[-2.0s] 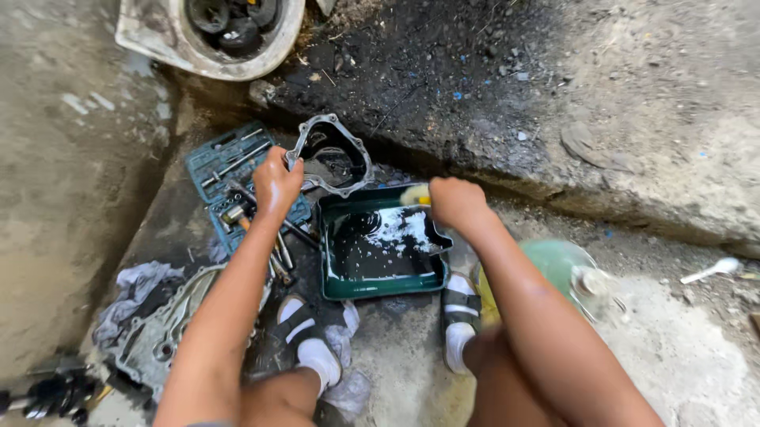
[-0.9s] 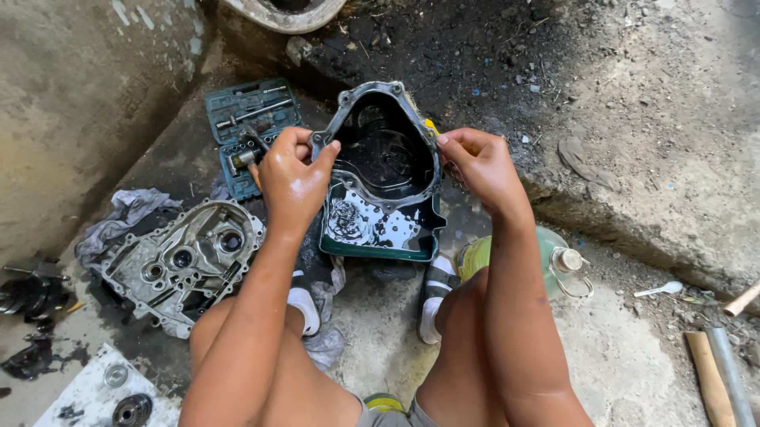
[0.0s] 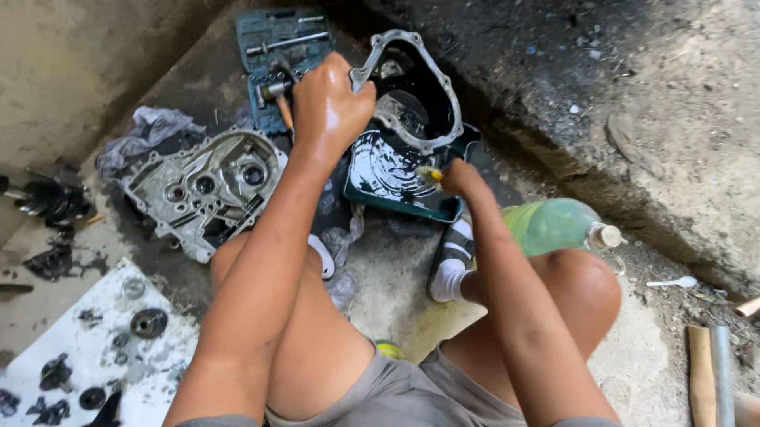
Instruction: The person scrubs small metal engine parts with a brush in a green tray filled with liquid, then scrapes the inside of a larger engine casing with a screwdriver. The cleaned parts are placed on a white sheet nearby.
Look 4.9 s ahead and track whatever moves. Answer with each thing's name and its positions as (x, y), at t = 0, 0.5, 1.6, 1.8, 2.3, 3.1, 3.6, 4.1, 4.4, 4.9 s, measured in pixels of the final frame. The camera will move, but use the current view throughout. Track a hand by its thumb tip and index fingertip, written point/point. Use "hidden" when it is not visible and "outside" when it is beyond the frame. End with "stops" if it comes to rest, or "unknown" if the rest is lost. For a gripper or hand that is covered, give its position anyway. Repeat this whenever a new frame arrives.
black engine cover with silver rim: (412, 91) (400, 106) (428, 10) outside outside (427, 55) (407, 141) (381, 169) (376, 160) (391, 149)
yellow-handled brush: (432, 174) (414, 192) (404, 199) stops
screwdriver with red and black handle: hidden hidden hidden hidden hidden (444, 170) (456, 176) (504, 171) (542, 168) (552, 158)
left hand: (367, 81)/(346, 80) (348, 105)/(328, 105) (421, 37)/(412, 62) (403, 21)/(389, 39) (344, 53)/(330, 66) (381, 108)/(366, 119) (309, 98)/(373, 114) (340, 159)/(376, 152) (335, 154)/(366, 140) (339, 129)/(387, 112)
right hand: (436, 177)/(442, 171) (410, 192)/(415, 182) (287, 122)/(293, 131) (294, 112)/(298, 122) (400, 151)/(412, 164) (452, 86)/(453, 85) (446, 119)/(441, 106) (467, 127)/(461, 120) (569, 129)/(539, 136) (558, 149)/(554, 137)

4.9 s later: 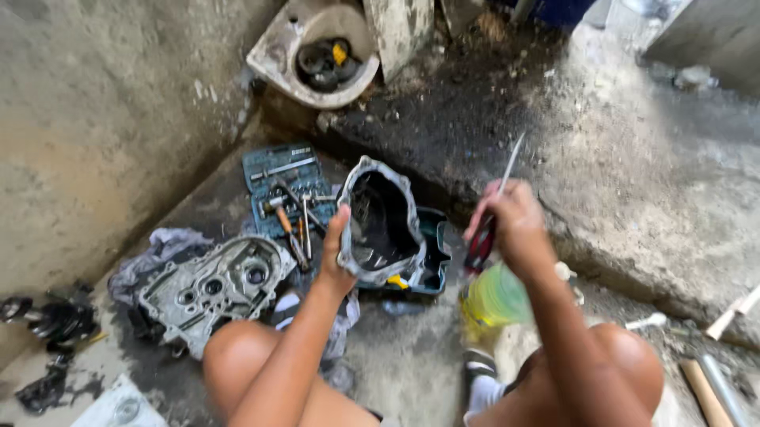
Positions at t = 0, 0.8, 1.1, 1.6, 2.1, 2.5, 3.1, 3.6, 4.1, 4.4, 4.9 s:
black engine cover with silver rim: (380, 222) (355, 270) (375, 243) (331, 251) (322, 246) (326, 242) (331, 237) (334, 231) (336, 232) (349, 236) (337, 231)
screwdriver with red and black handle: (493, 213) (459, 285) (483, 278) (467, 248) (449, 259) (448, 255) (451, 258) stops
left hand: (343, 211)/(374, 198) (332, 272)/(351, 253) (353, 258)/(342, 222) (303, 257)/(307, 224) (293, 253)/(302, 221) (295, 249)/(307, 219) (288, 242)/(309, 212) (292, 235)/(313, 211) (294, 235)/(316, 212) (308, 238)/(327, 216) (292, 232)/(312, 208)
right hand: (494, 206)/(490, 200) (469, 304)/(461, 280) (477, 288)/(478, 263) (474, 272)/(474, 232) (458, 282)/(450, 252) (461, 278)/(449, 249) (465, 281)/(453, 252) (467, 281)/(455, 252) (465, 282)/(453, 252) (462, 284)/(450, 254) (469, 284)/(458, 255)

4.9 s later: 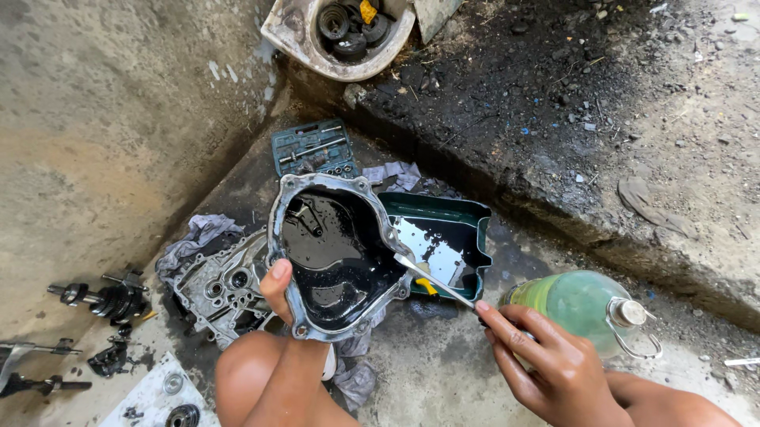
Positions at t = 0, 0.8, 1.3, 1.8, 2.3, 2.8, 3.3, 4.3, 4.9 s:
black engine cover with silver rim: (337, 255) (338, 251) (329, 262) (350, 266) (336, 258) (343, 260) (412, 265) (400, 249) (400, 247)
screwdriver with red and black handle: (476, 310) (477, 301) (478, 308) (475, 305) (476, 311) (478, 313) (489, 291) (476, 286) (466, 289)
left hand: (279, 261)/(310, 225) (279, 262)/(309, 218) (276, 269)/(308, 230) (298, 274)/(331, 238) (282, 267)/(314, 227) (294, 263)/(326, 234) (372, 246)/(401, 231) (373, 244)/(395, 224) (366, 236)/(392, 225)
right hand: (497, 340)/(482, 306) (495, 330)/(478, 295) (502, 341)/(483, 306) (498, 339)/(478, 305) (495, 343)/(477, 308) (497, 344)/(479, 308) (497, 314)/(492, 284) (479, 295)/(469, 275) (471, 306)/(451, 269)

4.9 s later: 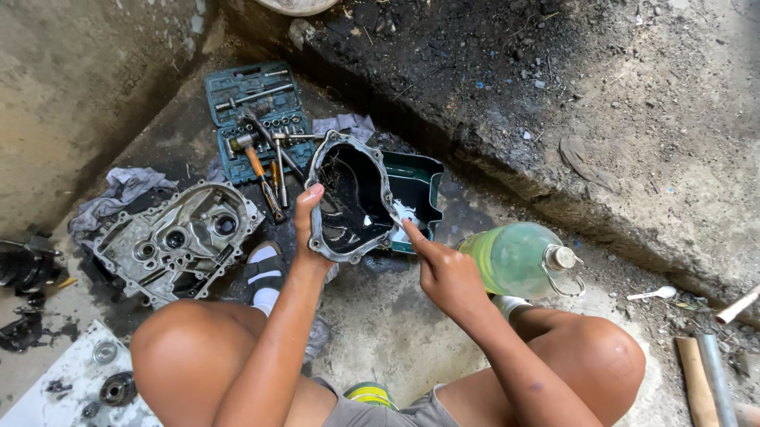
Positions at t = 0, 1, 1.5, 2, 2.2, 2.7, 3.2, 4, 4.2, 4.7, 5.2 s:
black engine cover with silver rim: (351, 198) (351, 197) (356, 200) (358, 202) (354, 200) (358, 203) (358, 211) (360, 223) (359, 220) (358, 221) (355, 227)
left hand: (315, 186)/(343, 176) (317, 188)/(345, 179) (320, 189)/(349, 180) (324, 191)/(351, 182) (323, 194)/(350, 182) (327, 193)/(355, 182) (321, 207)/(350, 185) (327, 225)/(351, 201) (327, 226)/(350, 196) (325, 227)/(351, 200) (316, 234)/(341, 205)
right hand: (422, 257)/(404, 221) (428, 259)/(407, 218) (427, 258)/(408, 217) (428, 261)/(408, 218) (430, 261)/(407, 218) (430, 262)/(408, 219) (429, 258)/(415, 213) (428, 257)/(415, 212) (427, 257)/(416, 211) (425, 258)/(411, 212) (409, 241)/(410, 232)

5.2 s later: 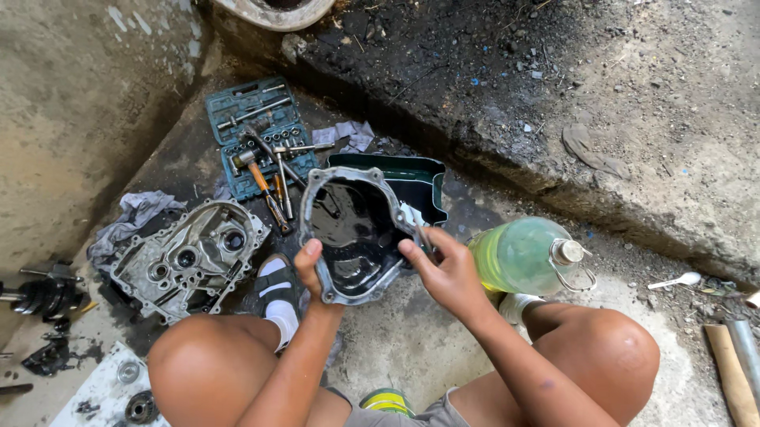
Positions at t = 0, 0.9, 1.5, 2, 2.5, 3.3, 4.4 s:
black engine cover with silver rim: (355, 235) (385, 225) (395, 253) (396, 246) (399, 252) (394, 248) (385, 259)
screwdriver with red and black handle: (424, 243) (462, 256) (444, 248) (451, 243) (448, 257) (449, 263) hidden
left hand: (317, 245)/(341, 214) (360, 221)/(362, 200) (378, 261)/(365, 215) (396, 267)/(372, 219) (398, 272)/(376, 223) (389, 265)/(367, 219) (354, 260)/(349, 196)
right hand: (409, 245)/(409, 236) (434, 236)/(434, 229) (431, 232)/(437, 214) (438, 233)/(445, 228) (438, 228)/(444, 216) (422, 250)/(426, 250) (441, 242)/(428, 210)

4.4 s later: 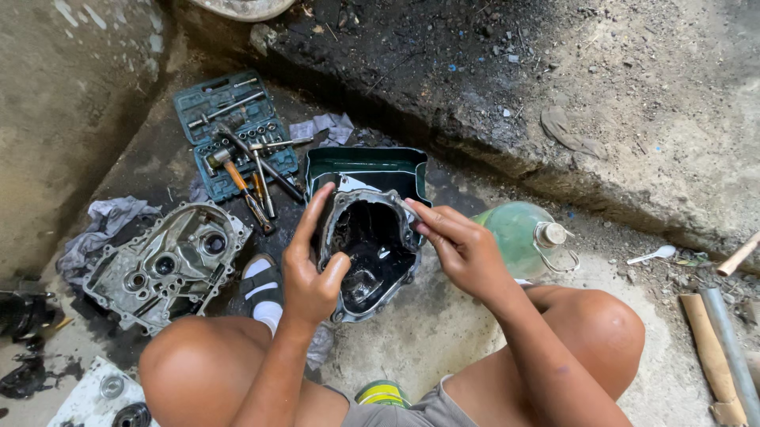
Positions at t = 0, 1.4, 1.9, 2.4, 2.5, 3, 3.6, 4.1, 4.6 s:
black engine cover with silver rim: (369, 253) (378, 262) (386, 264) (386, 269) (389, 270) (390, 269) stops
screwdriver with red and black handle: hidden (468, 251) (475, 249) (481, 247) stops
left hand: (337, 256)/(328, 191) (349, 261)/(350, 213) (354, 267)/(353, 215) (356, 271)/(358, 219) (359, 272)/(362, 220) (364, 272)/(363, 220) stops
right hand: (425, 231)/(410, 200) (435, 246)/(402, 205) (438, 224)/(431, 193) (423, 231)/(422, 230) (423, 232)/(421, 228) (423, 226)/(423, 217) (420, 226)/(419, 216) (415, 227)/(417, 216) (420, 223)/(419, 207)

